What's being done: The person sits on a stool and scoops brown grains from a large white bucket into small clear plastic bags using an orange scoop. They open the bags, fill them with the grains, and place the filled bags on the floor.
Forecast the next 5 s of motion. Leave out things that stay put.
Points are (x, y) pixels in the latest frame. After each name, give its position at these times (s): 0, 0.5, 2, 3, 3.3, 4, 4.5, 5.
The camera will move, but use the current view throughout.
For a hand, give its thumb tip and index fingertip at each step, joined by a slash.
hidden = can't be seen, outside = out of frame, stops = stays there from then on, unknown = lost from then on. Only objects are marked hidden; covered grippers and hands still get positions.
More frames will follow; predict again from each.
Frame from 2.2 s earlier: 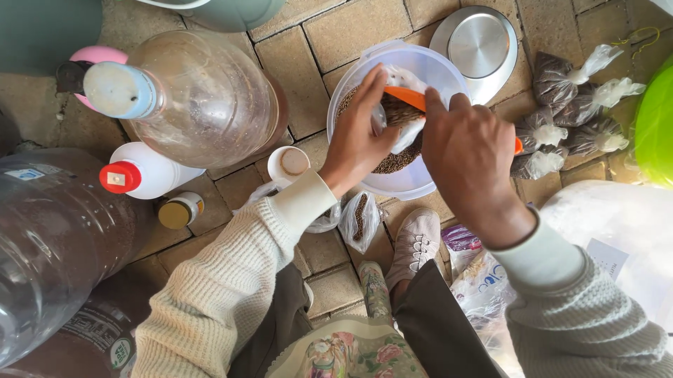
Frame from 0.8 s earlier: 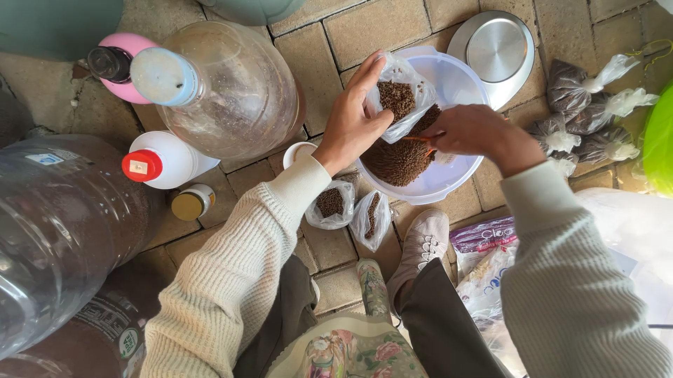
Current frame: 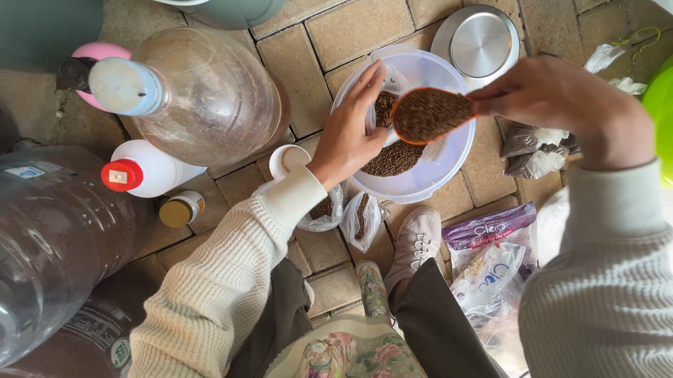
orange plastic scoop: (442, 112) (415, 94) (399, 166) (408, 106) (443, 119) hidden hidden (404, 63)
small clear plastic bag of grains: (387, 108) (394, 106) (385, 118) (387, 118) (384, 120) (379, 153) (401, 130) (450, 92)
left hand: (378, 129)/(381, 67) (385, 123)/(371, 58) (369, 134)/(377, 73) (375, 143)/(368, 81) (371, 144)/(365, 83) (352, 171)/(376, 120) (368, 133)/(364, 113) (418, 83)/(396, 78)
right hand: (480, 109)/(474, 103) (448, 114)/(440, 90) (417, 166)/(408, 161) (437, 133)/(436, 107) (464, 147)/(465, 128) (394, 143)/(398, 139) (435, 124)/(441, 113) (482, 121)/(506, 93)

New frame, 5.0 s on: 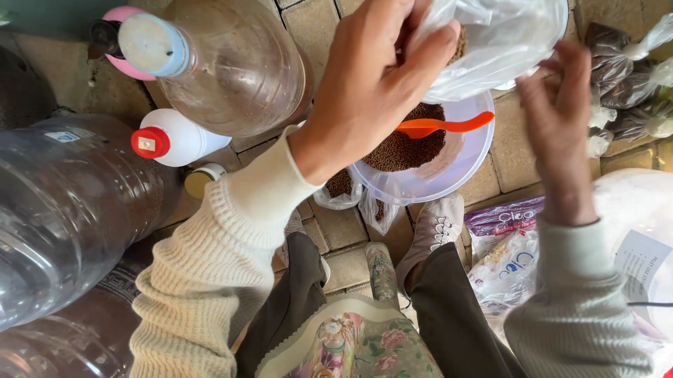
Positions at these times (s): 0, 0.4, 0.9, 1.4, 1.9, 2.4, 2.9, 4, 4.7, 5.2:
translucent white bucket of grains: (419, 134) (436, 103) (419, 31) (417, 19) stops
small clear plastic bag of grains: (486, 44) (464, 92) (463, 189) (406, 144) (400, 139) (387, 139) stops
small clear plastic bag of grains: (380, 210) (380, 210) (380, 210) (380, 210) (380, 210) (380, 210) (380, 210) (385, 199) (370, 196) (370, 196)
small clear plastic bag of grains: (339, 187) (339, 187) (339, 187) (339, 187) (339, 187) (339, 187) (339, 187) (339, 187) (340, 188) (339, 169)
left hand: (450, 33)/(425, 27) (401, 94)/(410, 49) (431, 189)/(451, 158) (385, 141)/(386, 123) (375, 146)/(368, 125) (364, 146)/(350, 120) (336, 159)/(337, 147) (369, 194)/(356, 183) (335, 208)/(317, 192) (285, 171)/(277, 163)
right hand: (515, 90)/(544, 60) (468, 134)/(454, 118) (505, 56)/(492, 55) (411, 151)/(425, 135) (492, 102)/(509, 74) (483, 112)/(498, 78) (387, 180)/(395, 172) (394, 197)/(412, 175) (365, 170)/(373, 163) (307, 192)/(291, 175)

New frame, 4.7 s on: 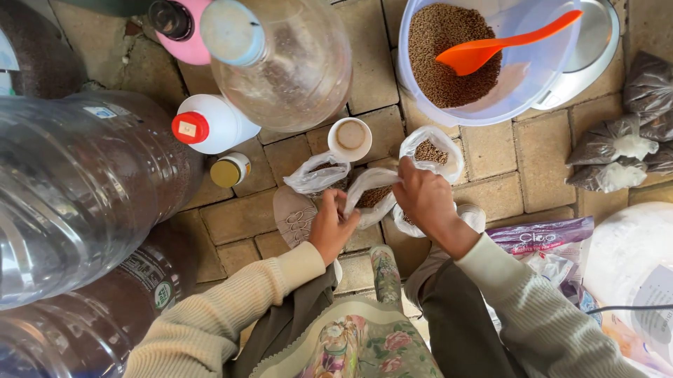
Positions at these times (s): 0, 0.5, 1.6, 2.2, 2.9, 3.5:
orange plastic scoop: (488, 48) (488, 48) (474, 59) (470, 30) (481, 32) (453, 73)
translucent white bucket of grains: (487, 44) (487, 44) (487, 44) (487, 44) (487, 44) (478, 56)
small clear plastic bag of grains: (371, 196) (375, 178) stops
left hand: (360, 215)/(342, 197) (316, 173)/(308, 164) (316, 165)/(307, 146) (309, 187)/(293, 153) (330, 162)/(324, 137) (308, 185)/(303, 173)
right hand: (394, 181)/(403, 175) (335, 196)/(322, 178) (491, 51)/(494, 55) (492, 43)/(493, 19) (494, 50)/(499, 30) (460, 74)/(452, 75)

